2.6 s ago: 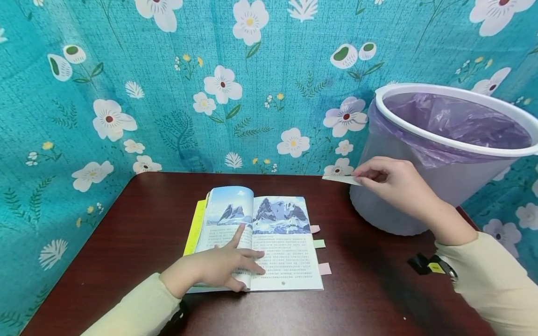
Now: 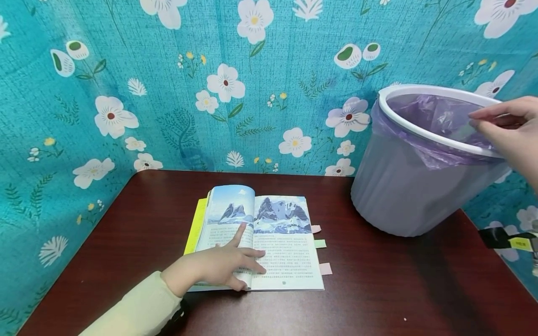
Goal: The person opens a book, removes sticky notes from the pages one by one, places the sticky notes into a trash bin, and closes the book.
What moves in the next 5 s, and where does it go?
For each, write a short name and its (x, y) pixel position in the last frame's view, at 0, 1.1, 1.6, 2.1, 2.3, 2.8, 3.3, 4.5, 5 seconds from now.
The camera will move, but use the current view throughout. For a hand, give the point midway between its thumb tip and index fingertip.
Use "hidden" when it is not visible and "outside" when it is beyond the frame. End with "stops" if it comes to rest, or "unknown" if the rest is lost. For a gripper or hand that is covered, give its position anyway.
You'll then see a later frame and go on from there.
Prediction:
right hand: (485, 113) (454, 120) (414, 130) (355, 157) (340, 170) (310, 198) (314, 217) (317, 231) (318, 224)

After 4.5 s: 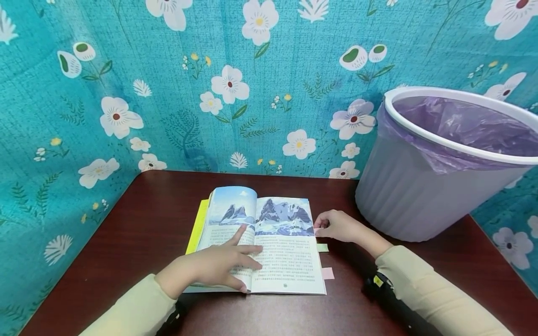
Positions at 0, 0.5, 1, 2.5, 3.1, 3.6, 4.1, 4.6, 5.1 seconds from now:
pink sticky note strip: (318, 231) (320, 224) (314, 213) (280, 208) (306, 223) (306, 230) stops
left hand: (258, 280) (256, 256) (254, 240) (253, 227) (222, 218) (218, 225) (222, 233) (231, 238) (247, 249)
right hand: (321, 234) (321, 227) (312, 214) (283, 208) (313, 222) (313, 231) (311, 235) stops

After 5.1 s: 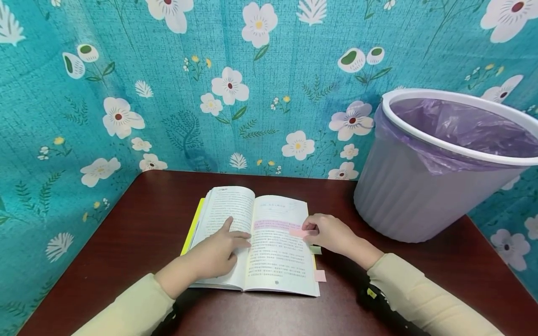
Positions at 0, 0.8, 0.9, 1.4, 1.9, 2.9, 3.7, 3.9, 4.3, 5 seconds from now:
left hand: (245, 248) (264, 269) stops
right hand: (308, 237) (315, 235) (316, 234) (316, 236) (315, 238) (317, 242) (318, 244) (320, 243) (318, 237) (322, 236)

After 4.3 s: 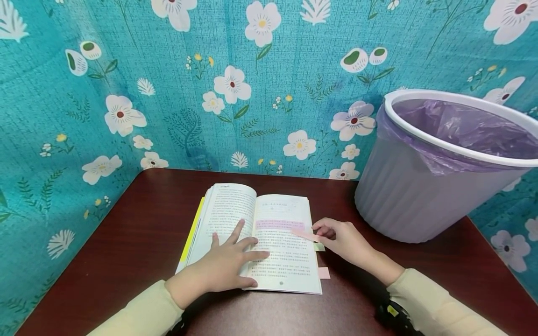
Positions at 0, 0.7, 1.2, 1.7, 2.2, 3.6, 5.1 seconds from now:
pink sticky note strip: (305, 235) (310, 239) (314, 232) (322, 213) (329, 204) (385, 151) (461, 122)
right hand: (319, 236) (324, 235) (331, 227) (342, 211) (349, 200) (416, 150) (498, 116)

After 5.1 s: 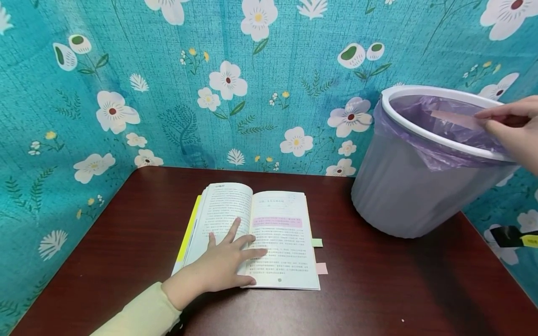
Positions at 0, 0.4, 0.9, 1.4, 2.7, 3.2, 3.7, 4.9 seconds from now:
green sticky note strip: (317, 243) (317, 243) (317, 243) (317, 243) (317, 243) (317, 243) (317, 241) (309, 230)
right hand: (494, 112) (486, 118) (480, 118) (476, 119) (360, 186) (331, 217) (320, 237) (312, 231)

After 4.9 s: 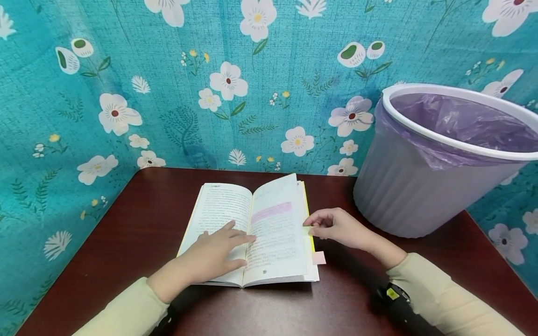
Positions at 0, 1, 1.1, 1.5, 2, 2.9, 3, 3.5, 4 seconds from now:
green sticky note strip: (309, 230) (296, 231) (297, 231) (296, 236) (294, 239) (296, 242) (295, 242) (305, 242) (305, 242)
left hand: (255, 251) (237, 215) (232, 222) (215, 230) (216, 234) (267, 256) stops
right hand: (313, 231) (310, 232) (311, 233) (308, 238) (306, 241) (306, 245) (306, 245) (302, 236) (299, 228)

